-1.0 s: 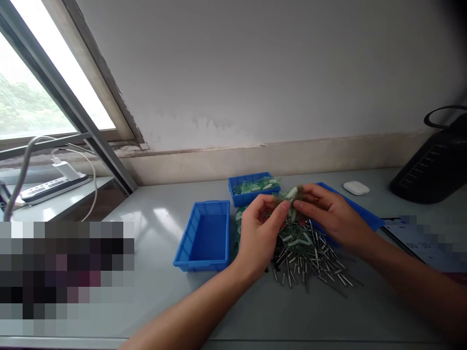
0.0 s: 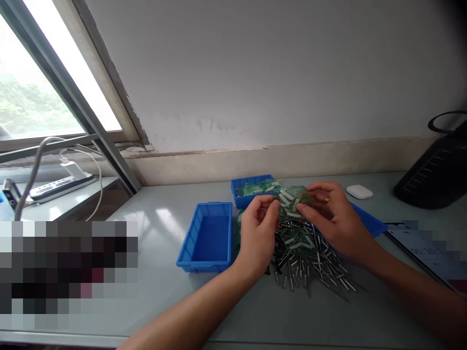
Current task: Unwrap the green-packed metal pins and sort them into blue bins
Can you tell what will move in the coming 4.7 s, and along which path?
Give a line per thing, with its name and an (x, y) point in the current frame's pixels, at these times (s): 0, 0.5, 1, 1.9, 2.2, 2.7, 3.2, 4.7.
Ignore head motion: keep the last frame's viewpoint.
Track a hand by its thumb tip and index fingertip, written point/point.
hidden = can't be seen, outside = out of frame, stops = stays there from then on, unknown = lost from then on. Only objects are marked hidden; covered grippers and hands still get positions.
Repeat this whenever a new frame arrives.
green plastic packet of metal pins: (293, 198) (294, 175) (269, 185) stops
green plastic packet of metal pins: hidden hidden hidden (291, 221) (286, 214) (291, 204) (293, 207) (292, 201)
left hand: (280, 203)/(280, 203) (293, 220)/(296, 218) (287, 235)/(283, 234) (289, 228)/(288, 233) (282, 210)/(278, 220) (284, 205)/(284, 214) (283, 204)/(287, 214) (288, 206)/(287, 213)
right hand: (301, 207)/(303, 190) (301, 179)/(293, 178) (296, 200)/(284, 195) (297, 222)/(284, 216) (296, 218)/(285, 199) (301, 204)/(299, 200) (295, 211)/(291, 222) (300, 206)/(307, 222)

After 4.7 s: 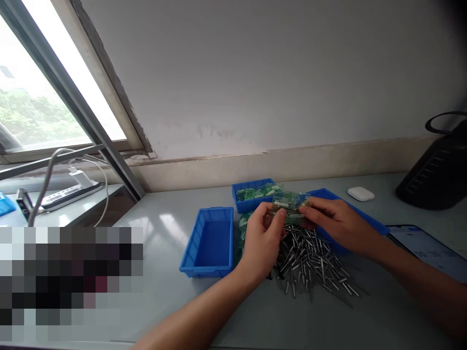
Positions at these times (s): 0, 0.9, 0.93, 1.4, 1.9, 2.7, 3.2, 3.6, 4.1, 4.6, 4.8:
left hand: (286, 211)/(286, 217) (281, 208)/(287, 214) (281, 208)/(287, 212) (274, 206)/(283, 198) (282, 213)/(287, 200) (284, 208)/(286, 210) (290, 213)/(295, 207) (286, 210)/(285, 211) (285, 211)/(286, 213) (287, 212)/(295, 204) (284, 212)/(281, 198)
right hand: (299, 210)/(306, 226) (304, 204)/(299, 207) (304, 204)/(299, 207) (299, 217)/(294, 205) (297, 216)/(295, 210) (300, 213)/(294, 200) (294, 219)/(285, 200) (300, 208)/(292, 195) (296, 210)/(311, 200) (292, 218)/(291, 206) (303, 209)/(298, 203)

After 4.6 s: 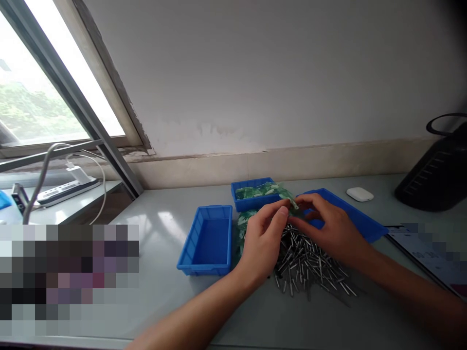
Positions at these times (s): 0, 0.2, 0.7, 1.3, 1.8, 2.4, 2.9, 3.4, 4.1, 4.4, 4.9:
green plastic packet of metal pins: (290, 201) (291, 198) (291, 200) (297, 191) (259, 189) (265, 188) stops
green plastic packet of metal pins: hidden hidden hidden hidden hidden hidden (284, 211) (286, 212) (290, 207) (292, 212) (294, 212)
left hand: (287, 211)/(294, 204) (284, 211)/(281, 197) (282, 209)/(286, 211) (297, 231)/(304, 228) (306, 253)/(303, 251) (302, 253)/(297, 250) (296, 252)/(290, 254) (299, 239)/(300, 238) (288, 211)/(289, 225) (288, 213)/(292, 225) (298, 219)/(301, 224)
right hand: (292, 218)/(291, 206) (302, 209)/(298, 202) (301, 207)/(301, 205) (307, 194)/(308, 191) (263, 188)/(259, 184) (290, 228)/(284, 226) (296, 227)/(293, 231) (298, 210)/(286, 209) (300, 210)/(291, 195) (300, 213)/(288, 202) (303, 211)/(292, 201)

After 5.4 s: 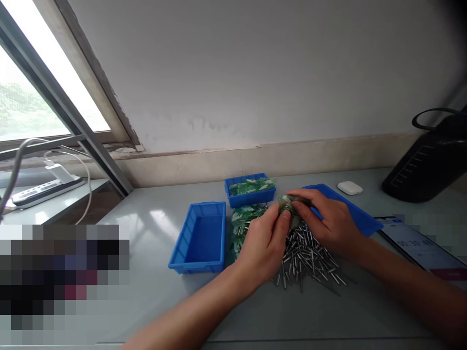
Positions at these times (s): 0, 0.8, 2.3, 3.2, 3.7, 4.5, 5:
green plastic packet of metal pins: (288, 207) (286, 202) (286, 203) (287, 203) (286, 204) (285, 195) (302, 208)
left hand: (290, 213)/(294, 226) (279, 206)/(277, 227) (283, 210)/(280, 232) (284, 211)/(282, 233) (284, 211)/(281, 232) (287, 209)/(297, 200) (290, 213)/(295, 215)
right hand: (298, 208)/(286, 197) (293, 207)/(290, 210) (299, 212)/(291, 210) (299, 211)/(292, 209) (299, 210)/(293, 208) (287, 216)/(283, 195) (299, 210)/(295, 214)

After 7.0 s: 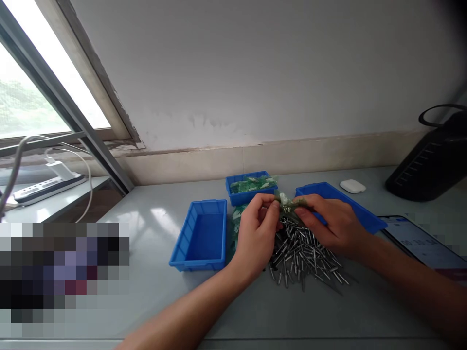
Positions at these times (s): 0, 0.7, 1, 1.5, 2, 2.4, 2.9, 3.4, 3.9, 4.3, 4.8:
green plastic packet of metal pins: (288, 204) (288, 204) (288, 204) (288, 204) (289, 205) (289, 204) (288, 203) (291, 202) (285, 194) (286, 196) (290, 196)
left hand: (280, 204)/(282, 209) (280, 204)/(282, 209) (280, 205)/(283, 210) (280, 205)/(282, 210) (280, 205)/(283, 210) (280, 205)/(283, 210) (281, 205)/(283, 209) (284, 206)/(285, 211) (284, 207)/(285, 211) (282, 206)/(289, 201) (283, 204)/(287, 212)
right hand: (300, 214)/(290, 213) (300, 214)/(291, 213) (300, 214)/(291, 213) (300, 215)/(290, 213) (300, 215)/(290, 213) (300, 215)/(290, 213) (300, 213)/(292, 213) (304, 205)/(298, 206) (296, 206)/(289, 196) (289, 214)/(284, 199) (295, 208)/(292, 199)

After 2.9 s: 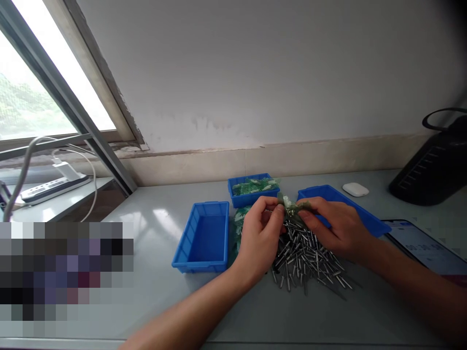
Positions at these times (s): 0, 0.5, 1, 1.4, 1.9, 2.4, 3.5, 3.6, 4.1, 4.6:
green plastic packet of metal pins: (291, 205) (293, 204) (288, 196) (289, 198) (293, 198) (287, 200) (291, 192) (290, 193) (293, 198) (297, 199)
left hand: (284, 207)/(286, 211) (286, 209)/(288, 213) (286, 209)/(288, 213) (285, 208)/(292, 204) (286, 206)/(289, 215) (291, 209)/(295, 212) (288, 206)/(286, 196) (288, 206)/(287, 195) (288, 206)/(286, 218) (300, 217)/(288, 233)
right hand: (303, 216)/(294, 215) (307, 207)/(301, 208) (299, 209)/(292, 198) (292, 216)/(287, 201) (298, 210)/(295, 201) (289, 221)/(285, 200) (304, 201)/(293, 193) (302, 202)/(292, 197) (303, 205)/(305, 215) (309, 204)/(310, 216)

